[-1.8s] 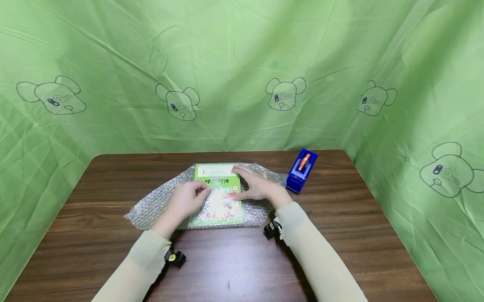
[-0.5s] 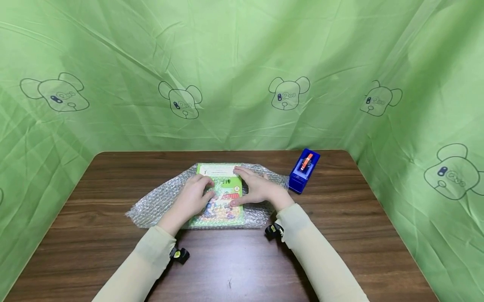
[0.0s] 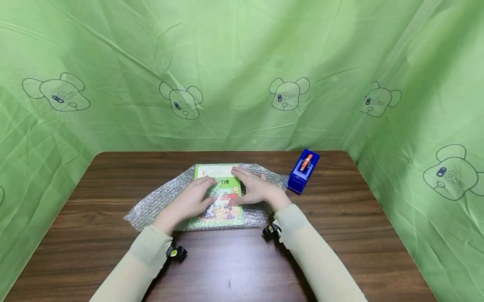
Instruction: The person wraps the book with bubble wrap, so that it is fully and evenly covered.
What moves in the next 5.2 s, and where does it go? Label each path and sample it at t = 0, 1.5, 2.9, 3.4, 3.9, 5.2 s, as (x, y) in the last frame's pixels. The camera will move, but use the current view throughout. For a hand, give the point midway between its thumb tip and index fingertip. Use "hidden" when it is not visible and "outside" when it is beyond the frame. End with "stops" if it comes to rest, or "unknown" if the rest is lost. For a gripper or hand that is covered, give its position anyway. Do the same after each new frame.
bubble wrap sheet: (209, 200) (207, 203) (208, 202) (204, 203) (202, 202) (198, 201)
right hand: (229, 187) (249, 192) (271, 196) (256, 190) (241, 188) (227, 193)

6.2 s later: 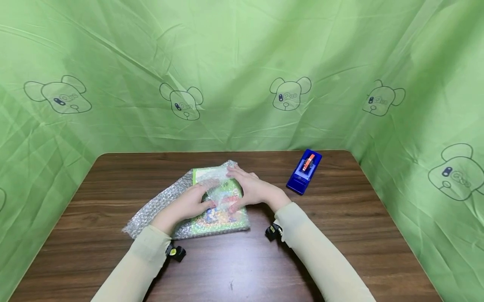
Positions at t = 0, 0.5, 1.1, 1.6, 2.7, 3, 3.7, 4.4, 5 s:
left hand: (215, 194) (216, 194) (214, 194) (213, 196) (210, 203) (209, 203) (197, 203) (127, 216) (128, 219)

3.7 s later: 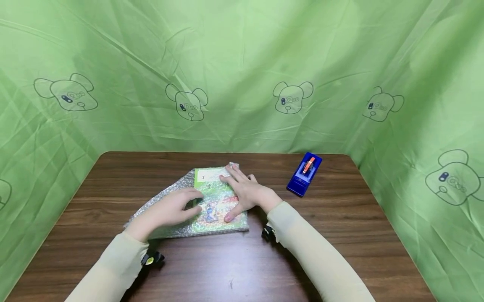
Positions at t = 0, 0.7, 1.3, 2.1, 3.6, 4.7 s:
bubble wrap sheet: (199, 204) (197, 205) (198, 205) (198, 203) (218, 200) (219, 199)
left hand: (199, 202) (129, 213) (131, 216) (142, 203) (223, 195) (230, 199)

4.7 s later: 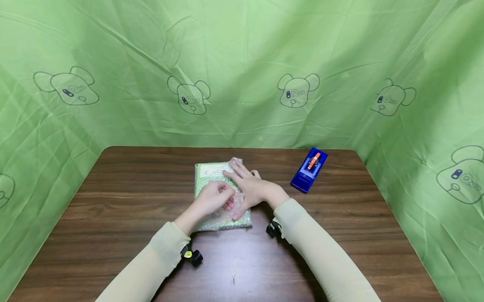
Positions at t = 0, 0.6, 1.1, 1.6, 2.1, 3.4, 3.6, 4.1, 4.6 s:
left hand: (233, 195) (232, 199) (223, 201) (213, 215) (211, 203) (212, 202) unknown
right hand: (226, 194) (232, 188) (234, 191) (232, 191) (231, 192) (299, 167) (314, 167) (310, 174) (304, 174)

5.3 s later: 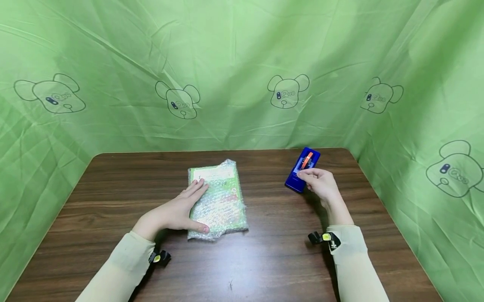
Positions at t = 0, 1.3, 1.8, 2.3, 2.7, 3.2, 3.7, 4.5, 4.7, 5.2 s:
right hand: (298, 175) (299, 176) (298, 176) (294, 183) (294, 191) (295, 189) (294, 192) (301, 191) stops

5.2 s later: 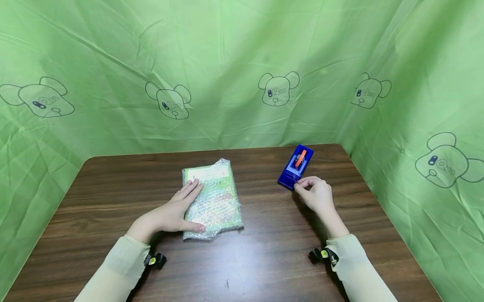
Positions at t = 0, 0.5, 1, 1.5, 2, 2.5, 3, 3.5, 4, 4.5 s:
strip of clear tape: (295, 180) (292, 177) (293, 177) (293, 178) (287, 190) (277, 195) (268, 194) (252, 188) (240, 189) (240, 188)
right hand: (298, 189) (291, 188) (293, 186) (293, 187) (289, 198) (282, 206) (270, 204) (254, 198) (240, 193) (241, 190)

